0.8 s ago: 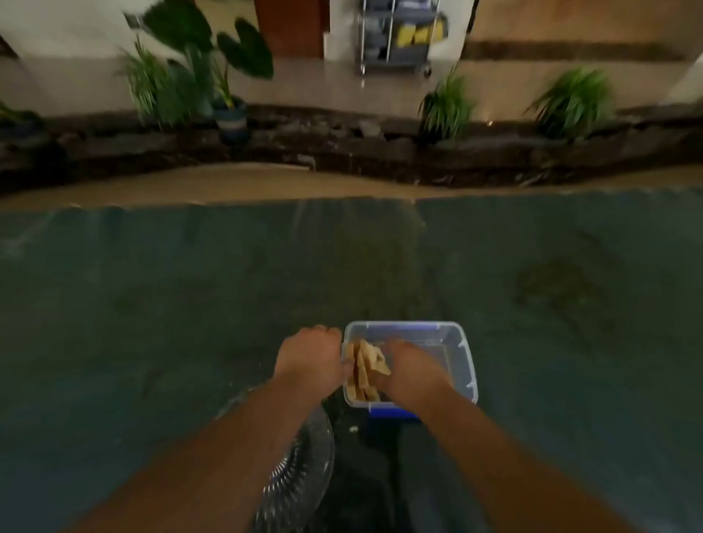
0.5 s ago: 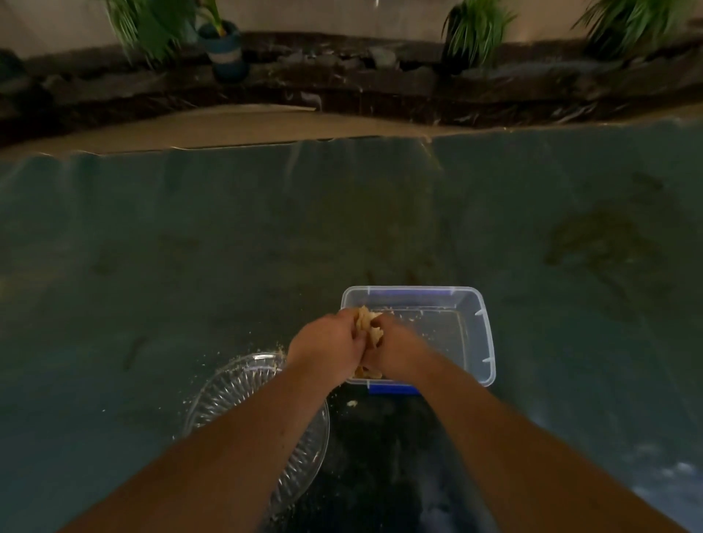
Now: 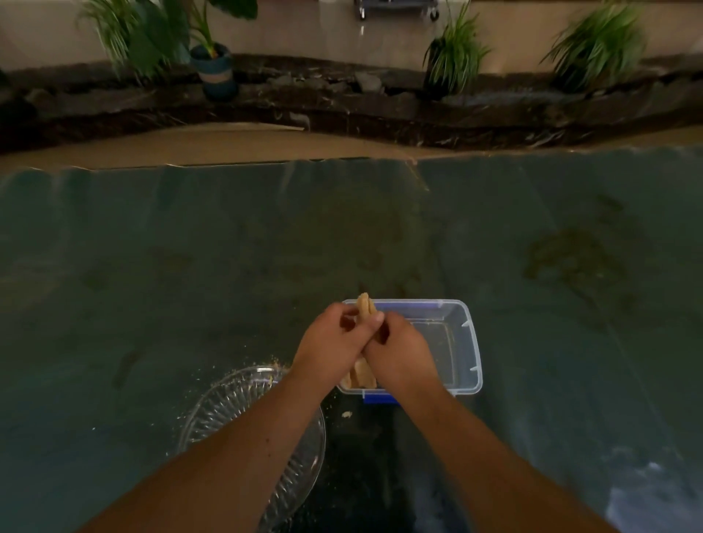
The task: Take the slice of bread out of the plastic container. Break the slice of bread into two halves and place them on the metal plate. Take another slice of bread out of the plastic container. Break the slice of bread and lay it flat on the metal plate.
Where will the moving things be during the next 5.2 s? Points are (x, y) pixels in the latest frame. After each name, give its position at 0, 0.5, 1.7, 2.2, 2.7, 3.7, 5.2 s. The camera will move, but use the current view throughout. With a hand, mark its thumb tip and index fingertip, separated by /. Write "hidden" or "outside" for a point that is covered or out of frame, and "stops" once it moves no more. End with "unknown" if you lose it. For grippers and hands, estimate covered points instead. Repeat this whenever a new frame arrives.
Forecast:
piece of sliced bread: (362, 310) (249, 393) (200, 420) (216, 417) stops
piece of sliced bread: (370, 311) (282, 384) (291, 408) (285, 405) stops
piece of sliced bread: (347, 378) (347, 378) (347, 378) (344, 363) (347, 354) (195, 440) (206, 521)
piece of sliced bread: (364, 375) (364, 375) (364, 375) (361, 365) (363, 356) (257, 433) (275, 508)
left hand: (378, 310)/(364, 313) (241, 374)/(245, 385) (270, 388)/(265, 392) (354, 324)/(336, 339) (347, 337)/(338, 341) (196, 402)/(196, 398) (236, 460)/(231, 436)
right hand: (366, 327)/(368, 326) (259, 390)/(262, 389) (295, 382)/(293, 372) (341, 356)/(351, 311) (341, 360)/(356, 340) (274, 410)/(266, 370) (269, 458)/(271, 433)

